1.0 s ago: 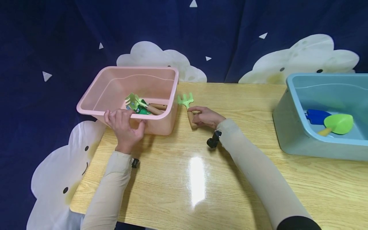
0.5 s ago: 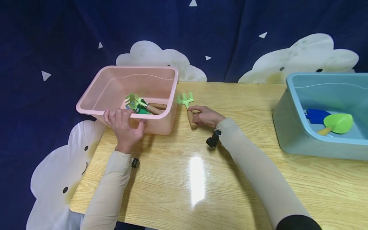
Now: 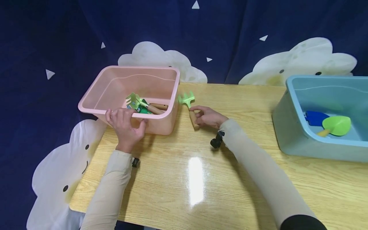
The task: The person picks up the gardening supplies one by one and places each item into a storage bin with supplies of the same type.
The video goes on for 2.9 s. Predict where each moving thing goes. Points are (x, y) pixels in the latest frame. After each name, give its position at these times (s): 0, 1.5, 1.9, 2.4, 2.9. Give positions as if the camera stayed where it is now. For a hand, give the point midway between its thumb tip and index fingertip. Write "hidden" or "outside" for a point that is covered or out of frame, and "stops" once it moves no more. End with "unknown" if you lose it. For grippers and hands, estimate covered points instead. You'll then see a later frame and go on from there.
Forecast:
light green hand rake with wooden handle: (190, 110) (197, 88) (199, 87) (190, 89) (181, 86)
right hand: (194, 116) (206, 102) (209, 102) (202, 103) (193, 102)

